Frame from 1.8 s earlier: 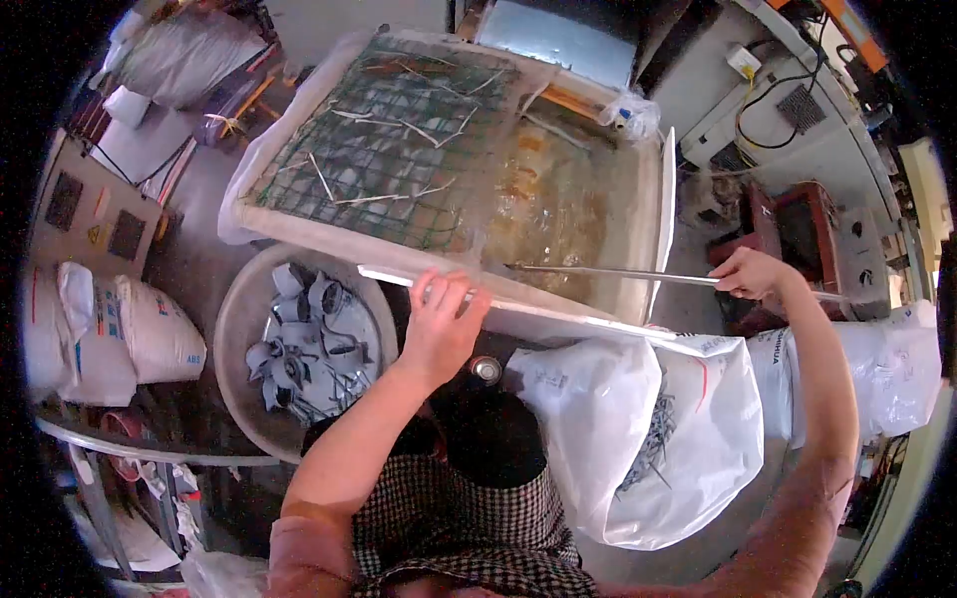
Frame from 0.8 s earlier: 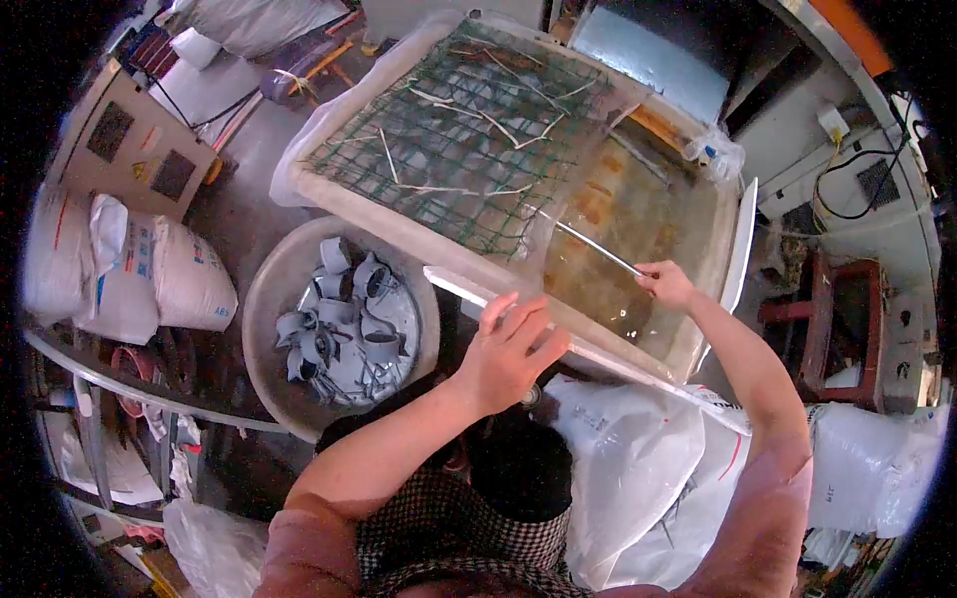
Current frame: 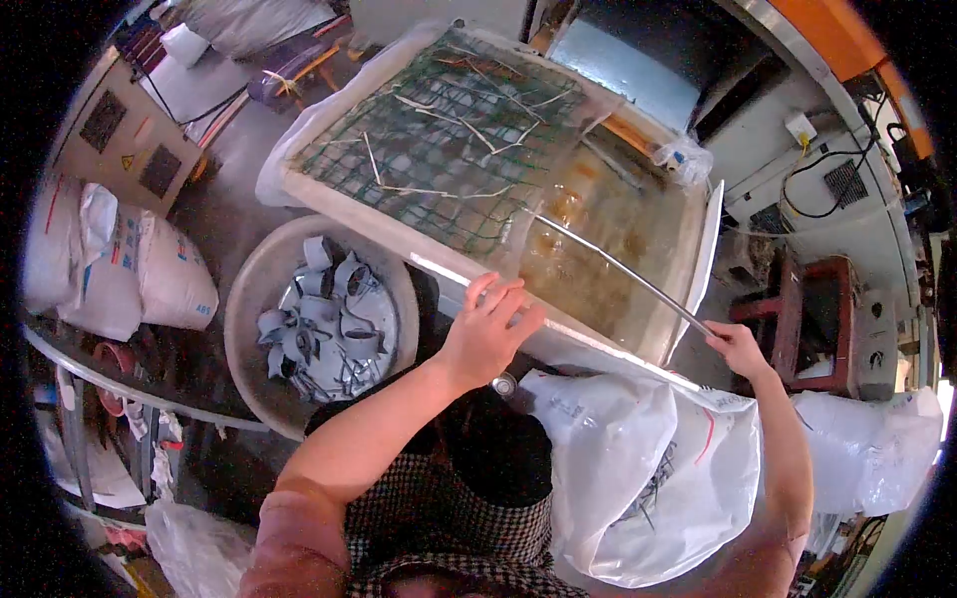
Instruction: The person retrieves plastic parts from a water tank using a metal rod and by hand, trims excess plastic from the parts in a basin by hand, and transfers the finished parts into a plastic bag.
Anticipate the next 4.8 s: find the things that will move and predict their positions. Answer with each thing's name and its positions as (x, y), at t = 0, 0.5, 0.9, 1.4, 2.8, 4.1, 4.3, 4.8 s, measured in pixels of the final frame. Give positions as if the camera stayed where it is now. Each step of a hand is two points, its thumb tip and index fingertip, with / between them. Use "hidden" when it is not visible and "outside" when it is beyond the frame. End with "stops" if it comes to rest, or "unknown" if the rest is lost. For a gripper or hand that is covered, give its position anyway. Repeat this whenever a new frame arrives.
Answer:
long metal rod: (636, 275) (613, 236) (588, 186) (606, 203) (630, 220) (588, 184) (586, 179) (629, 231)
white plastic board: (561, 338) (559, 337) (548, 323) (550, 328) (557, 340) (543, 321) (536, 317) (548, 337)
left hand: (524, 327)/(536, 312) (519, 326)/(533, 311) (522, 326)/(531, 313) (523, 331)/(532, 315) (519, 325)/(534, 311) (516, 321)/(527, 309) (507, 314)/(518, 302) (515, 327)/(530, 312)
right hand: (710, 340)/(706, 324) (661, 287)/(660, 274) (612, 220)/(614, 213) (647, 261)/(648, 253) (690, 287)/(687, 272) (614, 220)/(614, 218) (608, 213)/(610, 209) (685, 305)/(685, 293)

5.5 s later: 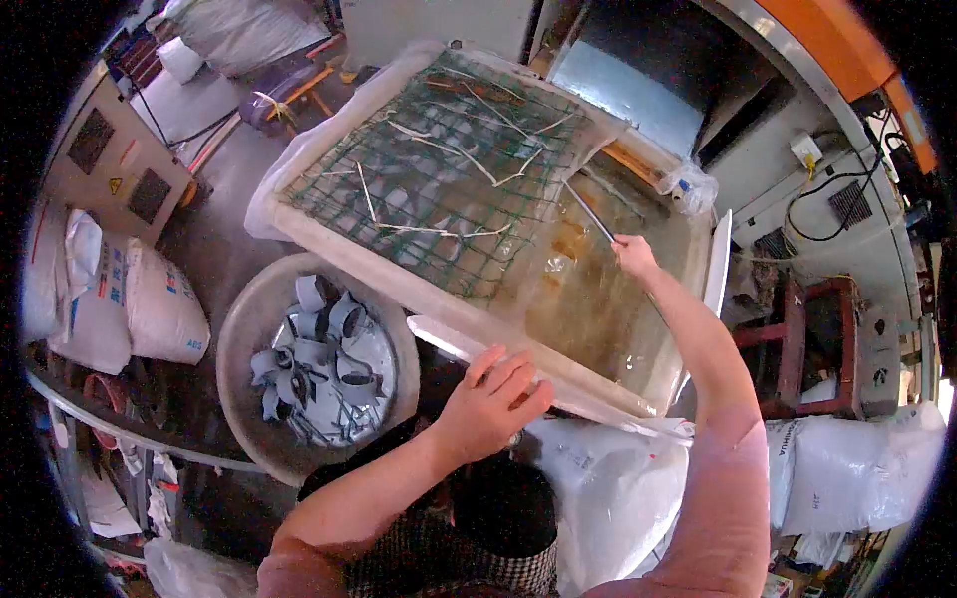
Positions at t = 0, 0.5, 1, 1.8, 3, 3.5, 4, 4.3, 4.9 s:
long metal rod: (589, 211) (613, 245) (604, 246) (593, 210) (554, 271) (645, 332) (566, 300) (557, 290) (572, 299)
left hand: (531, 407)/(540, 394) (527, 409)/(537, 394) (529, 409)/(539, 393) (530, 391)/(542, 382) (524, 409)/(534, 389) (516, 407)/(531, 393) (518, 405)/(532, 389) (511, 403)/(526, 390) (508, 404)/(520, 393)
right hand: (611, 243)/(613, 237) (657, 308)/(654, 299) (643, 306)/(643, 296) (616, 245)/(614, 238) (582, 292)/(579, 281) (696, 352)/(686, 341) (604, 323)/(599, 310) (602, 312)/(595, 303) (607, 324)/(603, 312)

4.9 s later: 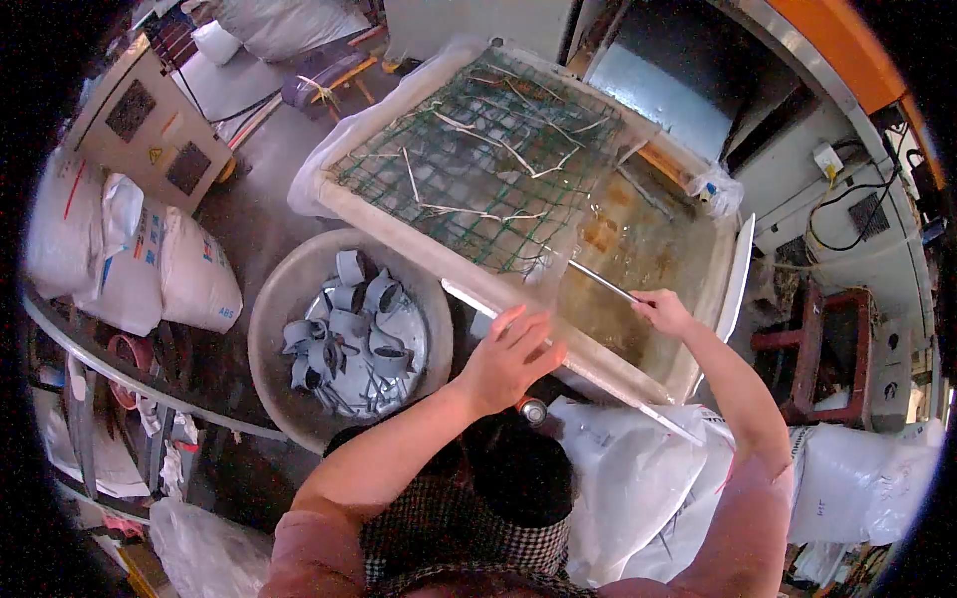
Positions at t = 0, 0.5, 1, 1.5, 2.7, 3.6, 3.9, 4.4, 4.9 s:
long metal rod: (603, 283) (708, 346) hidden hidden hidden hidden hidden hidden hidden
white plastic board: (573, 375) (595, 370) (562, 346) stops
gray plastic ring with handle: hidden hidden hidden hidden hidden (334, 362) (322, 362) (337, 372) (347, 329)
left hand: (545, 363)/(557, 353) (526, 361)/(572, 328) (206, 456)/(176, 424) (278, 448)/(271, 430) (319, 375)/(331, 378) (261, 363)/(270, 373) (257, 364)/(266, 375) (269, 364)/(274, 375) (288, 371)/(291, 377)
right hand: (634, 308)/(631, 297) (730, 364)/(724, 349) (778, 344)/(777, 334) (364, 374)/(354, 349) (334, 384)/(336, 367) (351, 364)/(339, 338) (335, 357)/(313, 328) (347, 371)/(332, 344) (360, 343)/(343, 317)

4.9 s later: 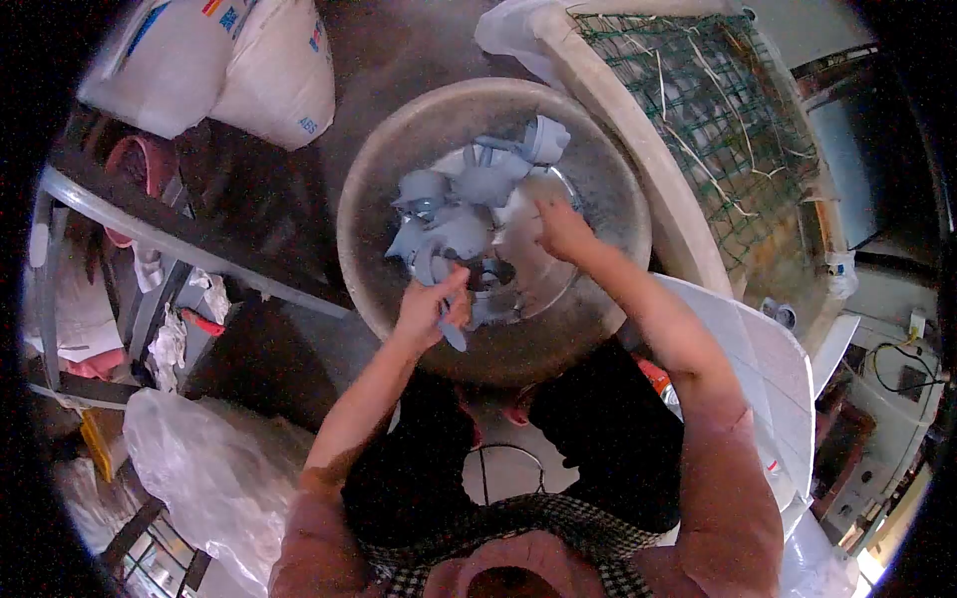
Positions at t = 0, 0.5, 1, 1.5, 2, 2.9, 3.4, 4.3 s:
bunch of gray plastic handles: (449, 254) (457, 255) (470, 260) (433, 214) (427, 208) (415, 202) (383, 225) (157, 566)
gray plastic ring with handle: (523, 221) (554, 173) (559, 228) (462, 187) (448, 175) (432, 171) (415, 172) hidden
gray plastic ring with handle: (540, 141) (540, 141) (540, 141) (540, 141) (540, 141) (502, 186) (539, 213) (507, 224)
left hand: (457, 268)/(457, 277) (466, 259)/(471, 264) (521, 298)/(516, 269) (448, 270)/(437, 257) (438, 262)/(429, 246) (424, 256)/(414, 241) (405, 263)/(400, 256) (167, 556)/(176, 557)
right hand: (537, 248)/(523, 202) (583, 182)/(578, 151) (593, 187)/(584, 206) (456, 201)/(454, 191) (500, 223)/(490, 207) (510, 174)/(507, 156) (539, 185)/(559, 157) (592, 210)/(574, 217)

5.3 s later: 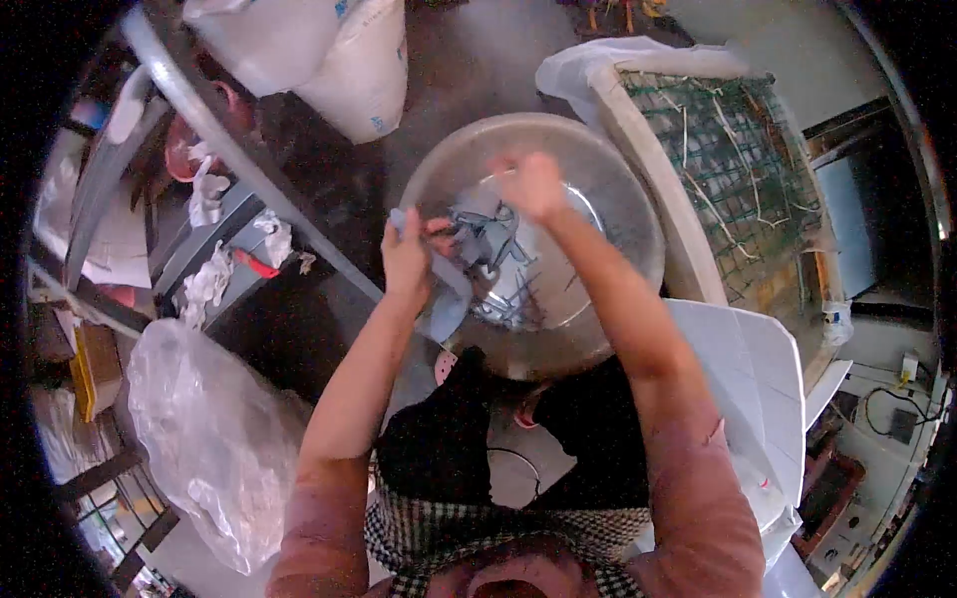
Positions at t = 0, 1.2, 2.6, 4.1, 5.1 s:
gray plastic ring with handle: (438, 284) (499, 300) (546, 371) (370, 247) (201, 563)
gray plastic ring with handle: hidden (547, 215) (648, 240) (426, 163) (155, 488)
left hand: (413, 206)/(423, 212) (524, 214)/(517, 216) (551, 205)/(522, 202) (410, 231)/(393, 219) (199, 503)/(184, 496)
right hand: (484, 171)/(496, 164) (530, 225)/(533, 212) (582, 279)/(585, 233) (523, 239)/(529, 235) (155, 517)/(150, 483)

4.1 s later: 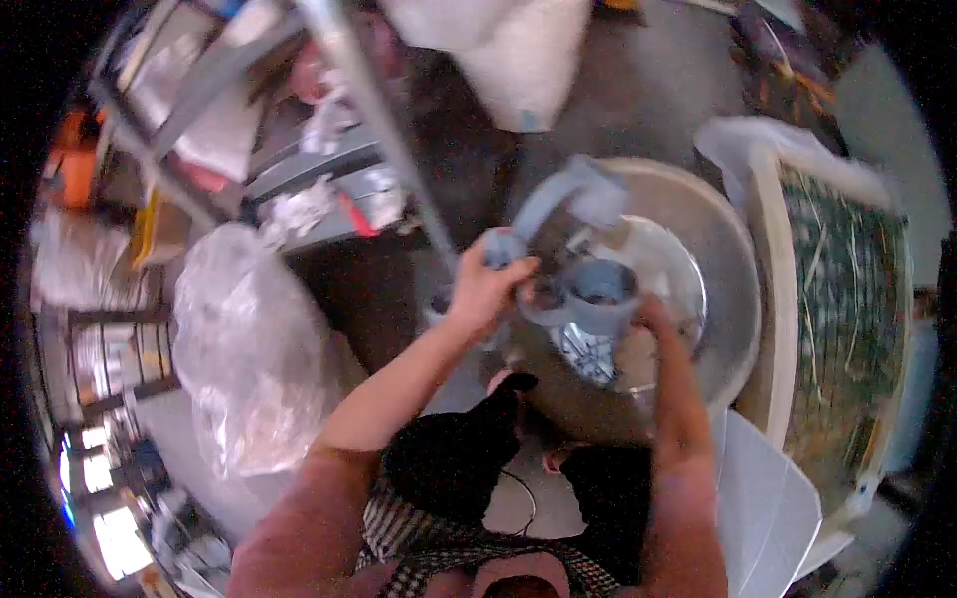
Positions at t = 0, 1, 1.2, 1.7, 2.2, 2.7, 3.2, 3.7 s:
large clear plastic bag: (254, 351) (254, 351) (256, 382) (218, 390) (219, 391) (153, 496) (215, 462) (254, 404)
gray plastic ring with handle: (493, 284) (197, 423) hidden hidden hidden hidden hidden hidden
gray plastic ring with handle: (576, 194) (168, 371) hidden hidden hidden hidden hidden hidden
gray plastic ring with handle: hidden (128, 387) (148, 406) hidden hidden hidden hidden hidden
left hand: (534, 260)/(519, 236) (206, 403)/(193, 388) (267, 451)/(269, 436) (190, 426)/(186, 432) (175, 416)/(180, 421) (200, 579)/(199, 574) (243, 543)/(258, 542) (269, 449)/(265, 446)
right hand: (630, 296)/(637, 294) (154, 428)/(161, 401) (168, 430)/(173, 406) (207, 326)/(205, 277) (261, 343)/(276, 311) (82, 369)/(65, 343) (214, 396)/(205, 330) (236, 376)/(246, 316)

